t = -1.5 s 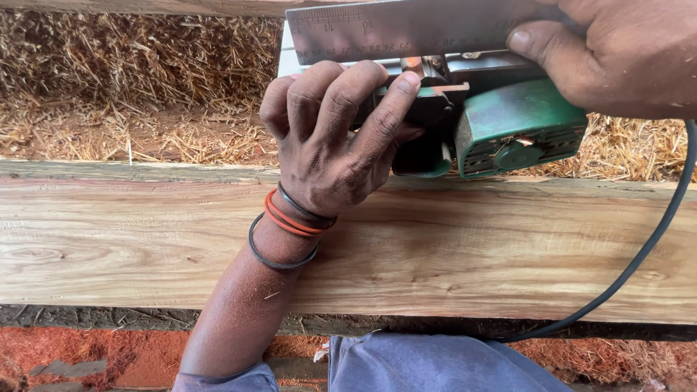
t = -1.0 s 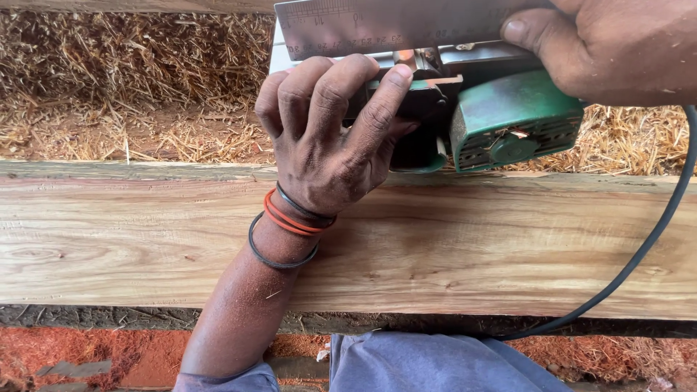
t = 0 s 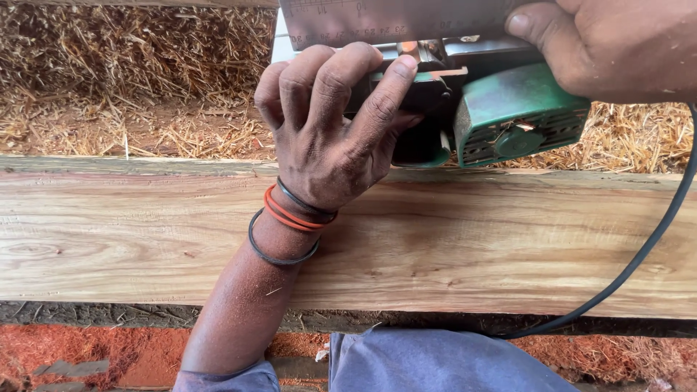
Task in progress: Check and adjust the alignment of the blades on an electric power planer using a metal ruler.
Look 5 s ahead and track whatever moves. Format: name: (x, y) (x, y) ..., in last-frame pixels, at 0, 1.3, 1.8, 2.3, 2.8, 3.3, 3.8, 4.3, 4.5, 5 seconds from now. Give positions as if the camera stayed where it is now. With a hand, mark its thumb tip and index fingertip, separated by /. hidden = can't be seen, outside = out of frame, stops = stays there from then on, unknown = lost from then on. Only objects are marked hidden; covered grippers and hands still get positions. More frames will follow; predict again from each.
right hand: (531, 14)/(532, 36) (527, 17)/(526, 21) (532, 16)/(533, 24) (531, 13)/(540, 35) (528, 11)/(540, 37) (528, 16)/(528, 46) (525, 14)/(534, 46) (527, 11)/(541, 36) (526, 13)/(536, 27) (528, 11)/(539, 21)

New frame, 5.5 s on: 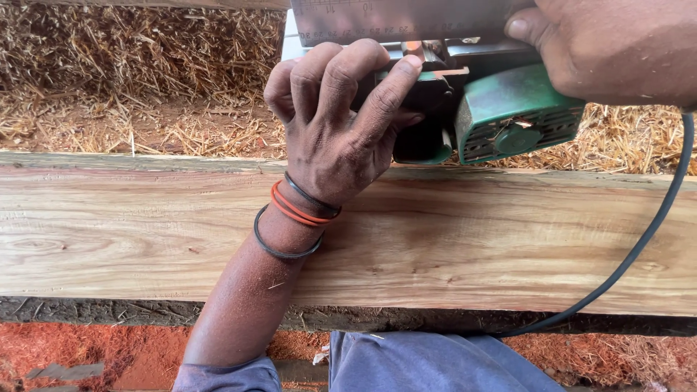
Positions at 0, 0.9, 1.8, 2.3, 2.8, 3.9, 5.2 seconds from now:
right hand: (526, 20)/(540, 46) (530, 19)/(544, 49) (527, 17)/(543, 44) (529, 17)/(546, 39) (529, 17)/(544, 36) (530, 22)/(541, 35) (530, 20)/(548, 33)

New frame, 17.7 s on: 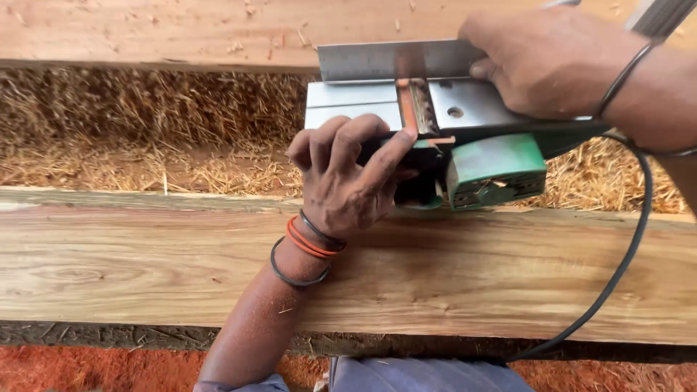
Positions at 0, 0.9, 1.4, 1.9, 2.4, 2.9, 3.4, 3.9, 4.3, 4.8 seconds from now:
steel ruler: (436, 59) (542, 78) (537, 80) (539, 86) (539, 87) (544, 87) (553, 120) (552, 110) (543, 96) (544, 83)
green electric power planer: (446, 133) (465, 126) stops
left hand: (417, 156)/(415, 128) (411, 161)/(434, 128) (404, 162)/(431, 130) (400, 164)/(430, 132) (401, 163)/(432, 132) (396, 163)/(433, 130) (392, 161)/(431, 127) stops
right hand: (489, 62)/(487, 51) (643, 71)/(584, 41) (640, 72)/(584, 44) (619, 53)/(641, 76) (617, 56)/(614, 88) (614, 48)/(657, 84) (619, 80)/(636, 112) (620, 69)/(634, 93) (607, 56)/(640, 83) (609, 39)/(618, 63)

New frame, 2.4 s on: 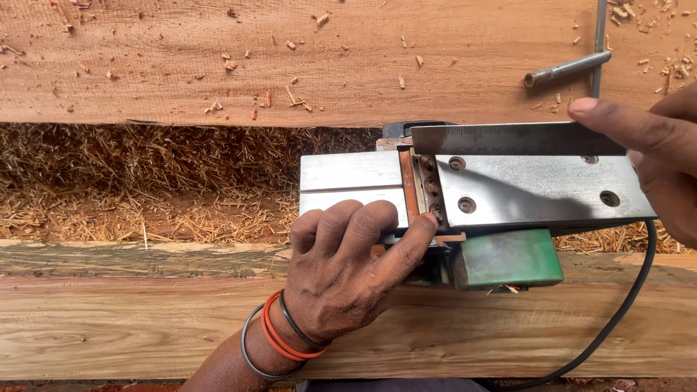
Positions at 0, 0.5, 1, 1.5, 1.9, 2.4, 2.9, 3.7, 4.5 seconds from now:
steel ruler: (534, 139) (539, 138) (547, 162) (546, 155) (538, 144) (539, 131) (551, 118) (542, 142) (466, 101)
right hand: (611, 117)/(608, 148) (608, 108)/(651, 147) (612, 129)/(629, 160) (613, 123)/(627, 145) (601, 113)/(633, 139) (604, 98)/(612, 116) (597, 114)/(614, 135) (599, 113)/(615, 132) (549, 122)/(542, 92)

